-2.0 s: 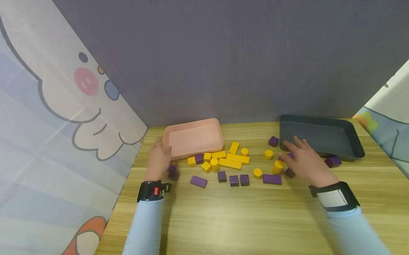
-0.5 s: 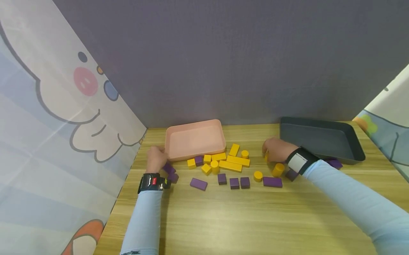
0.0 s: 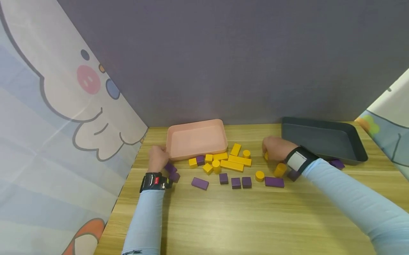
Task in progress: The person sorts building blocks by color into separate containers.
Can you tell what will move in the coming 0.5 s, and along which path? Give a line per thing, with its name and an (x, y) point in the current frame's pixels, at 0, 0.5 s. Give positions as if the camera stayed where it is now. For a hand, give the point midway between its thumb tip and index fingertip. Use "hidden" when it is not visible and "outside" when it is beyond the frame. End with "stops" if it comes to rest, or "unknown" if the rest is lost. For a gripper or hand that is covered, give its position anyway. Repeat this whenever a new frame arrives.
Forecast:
short yellow cylinder block: (266, 155) (243, 138)
right hand: (271, 158) (244, 139)

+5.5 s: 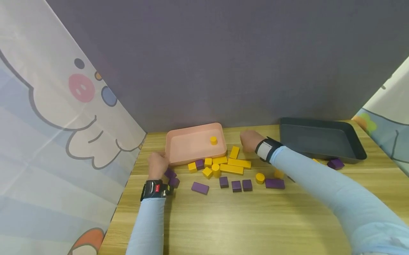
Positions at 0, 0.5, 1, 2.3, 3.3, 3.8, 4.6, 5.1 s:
short yellow cylinder block: hidden (219, 135) (204, 141) (203, 147) (207, 146) stops
right hand: (247, 148) (218, 136) (202, 142) (201, 148) (225, 137) (255, 152) (277, 177) (278, 177)

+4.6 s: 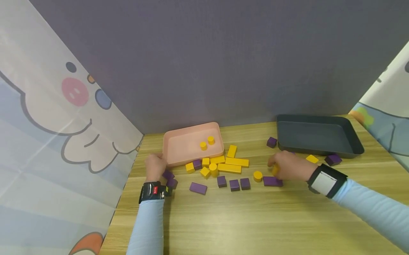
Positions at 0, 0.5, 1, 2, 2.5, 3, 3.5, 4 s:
tall yellow cylinder block: (275, 169) (275, 169) (271, 165) (222, 144) (211, 129) (205, 130) (203, 133) (203, 133)
right hand: (274, 175) (275, 175) (273, 168) (222, 146) (210, 130) (204, 132) stops

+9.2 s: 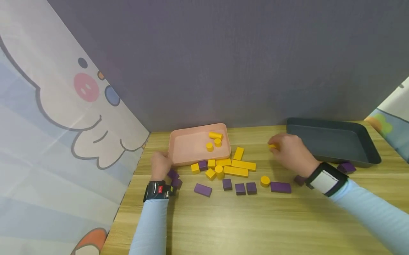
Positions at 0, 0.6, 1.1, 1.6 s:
yellow cube block: (273, 147) (218, 141) (208, 137) hidden
right hand: (272, 149) (216, 143) (206, 138) (207, 143)

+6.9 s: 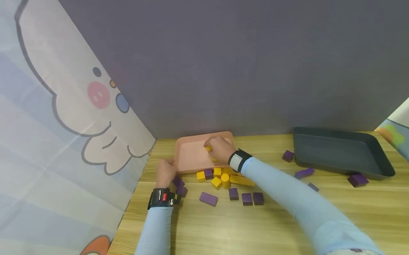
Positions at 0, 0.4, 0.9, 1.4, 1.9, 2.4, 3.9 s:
right hand: (205, 151) (202, 153) (204, 154) (203, 155) (204, 152) (212, 167) (224, 187)

